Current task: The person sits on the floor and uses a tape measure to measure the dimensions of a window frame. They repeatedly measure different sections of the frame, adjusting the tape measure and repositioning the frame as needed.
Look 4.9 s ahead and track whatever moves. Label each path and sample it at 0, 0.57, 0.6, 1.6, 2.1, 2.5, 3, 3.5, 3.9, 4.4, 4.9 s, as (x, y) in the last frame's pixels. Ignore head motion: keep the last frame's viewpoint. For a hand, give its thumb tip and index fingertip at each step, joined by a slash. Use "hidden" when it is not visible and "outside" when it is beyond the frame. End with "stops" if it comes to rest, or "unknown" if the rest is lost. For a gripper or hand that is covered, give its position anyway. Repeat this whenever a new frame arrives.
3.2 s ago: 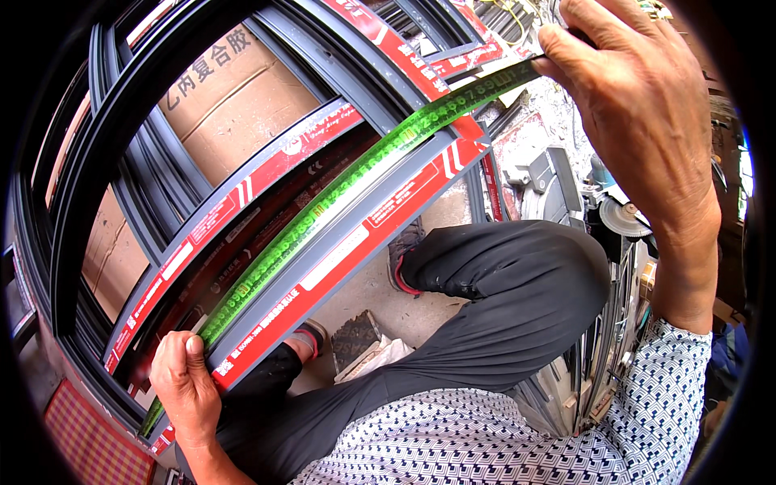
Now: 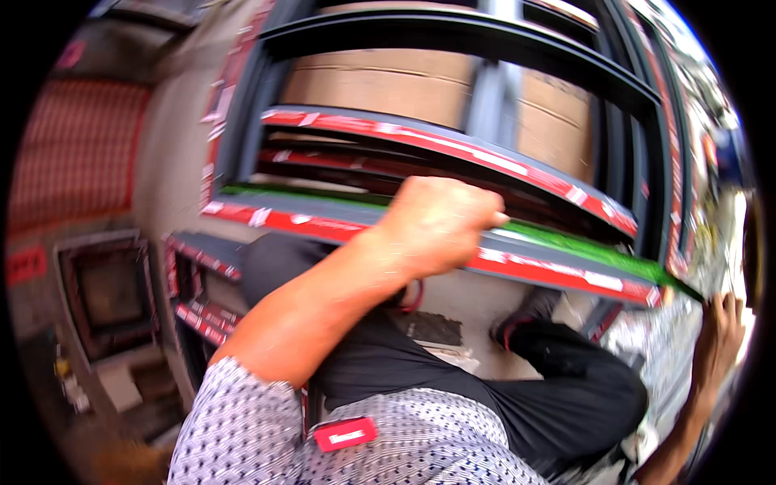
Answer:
green tape measure: (515, 228) (622, 260) (624, 262) (633, 261) (633, 261) (632, 261) (633, 261) (633, 261) (633, 261) (630, 256) (621, 255)
left hand: (486, 223)/(475, 220) (472, 210)/(448, 213) (470, 210)/(447, 213) (463, 206)/(436, 210) stops

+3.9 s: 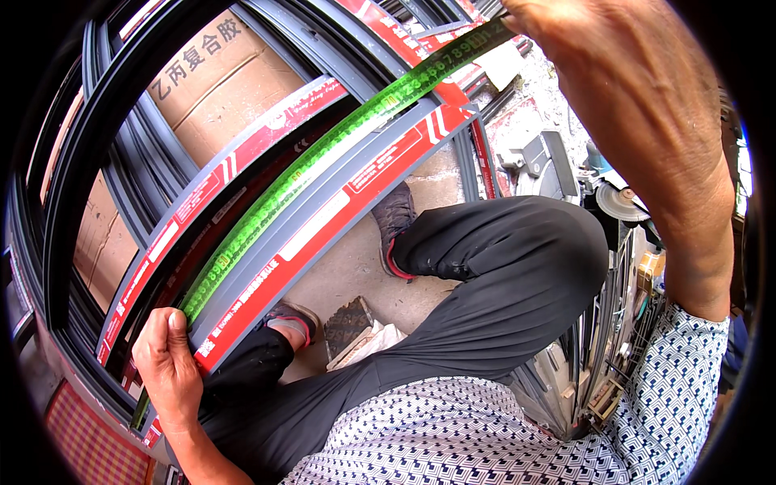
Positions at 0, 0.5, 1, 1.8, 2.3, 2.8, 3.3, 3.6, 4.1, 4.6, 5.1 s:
green tape measure: (315, 160) (296, 169) (305, 167) (310, 164) (315, 161) (307, 163) (313, 161) (322, 155) (326, 146) stops
right hand: (573, 60)/(573, 48) (572, 54)/(572, 39) (571, 55)/(570, 40) (569, 53)/(568, 38) (569, 55)/(567, 38) (561, 50)/(557, 31) (564, 52)/(557, 34) (561, 52)/(554, 34) (539, 39)/(531, 22) (541, 33)/(531, 14) (541, 28)/(529, 6)

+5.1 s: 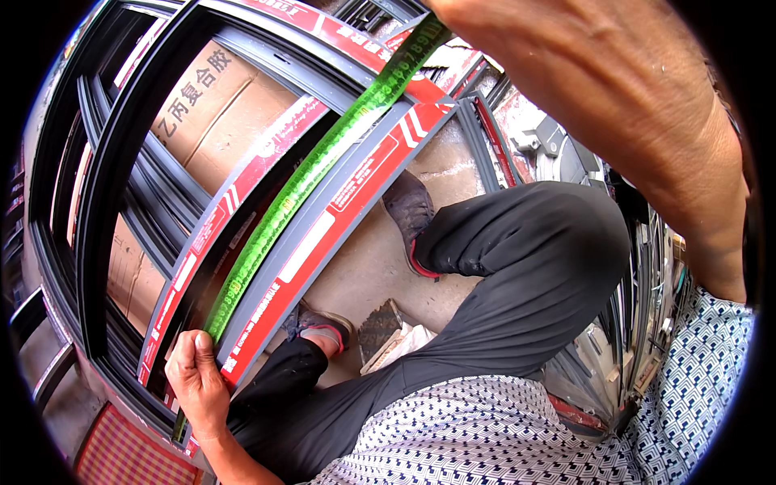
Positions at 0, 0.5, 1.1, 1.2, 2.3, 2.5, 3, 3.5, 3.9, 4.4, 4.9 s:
green tape measure: (309, 172) (256, 239) (239, 290) (241, 285) (217, 245) (222, 243) (226, 232) (177, 253) (178, 259) (187, 310) (165, 359)
left hand: (203, 331)/(207, 347) (214, 327)/(217, 336) (223, 310)/(227, 319) (223, 307)/(227, 315) (197, 297)/(198, 298) (203, 295)/(203, 296) (208, 297)/(205, 287) (173, 281)/(167, 274) (175, 275)/(170, 264) (208, 276)/(204, 277) (189, 312)/(183, 311)
right hand: outside outside (497, 34)/(511, 33) (495, 40)/(509, 37) (476, 32)/(487, 31) (476, 31)/(489, 30) (481, 25)/(491, 26) outside outside (344, 45)/(354, 37) (252, 144)/(264, 126)

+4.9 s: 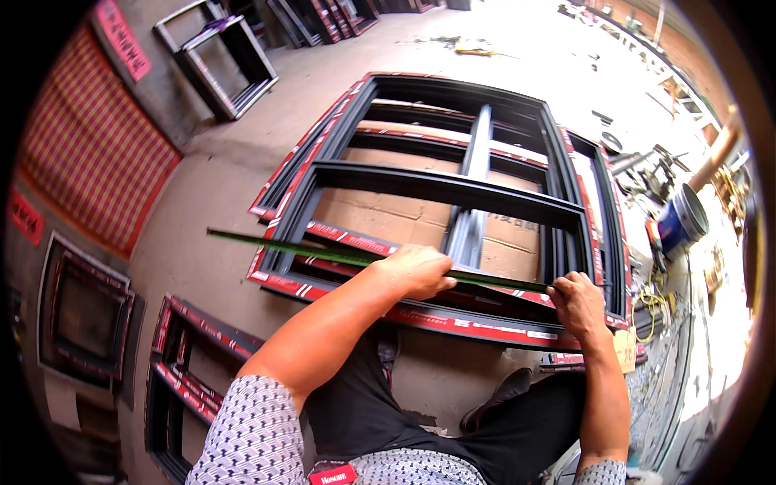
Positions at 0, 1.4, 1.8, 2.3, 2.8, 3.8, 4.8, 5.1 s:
green tape measure: (376, 259) (429, 277) (445, 282) (447, 284) (442, 284) stops
left hand: (452, 284)/(434, 276) (436, 294)/(424, 277) (435, 294)/(426, 279) (433, 293)/(428, 278) (439, 296)/(431, 280) stops
right hand: (550, 291)/(556, 291) (526, 302)/(532, 302) (520, 301)/(526, 300) (521, 302)/(527, 302) stops

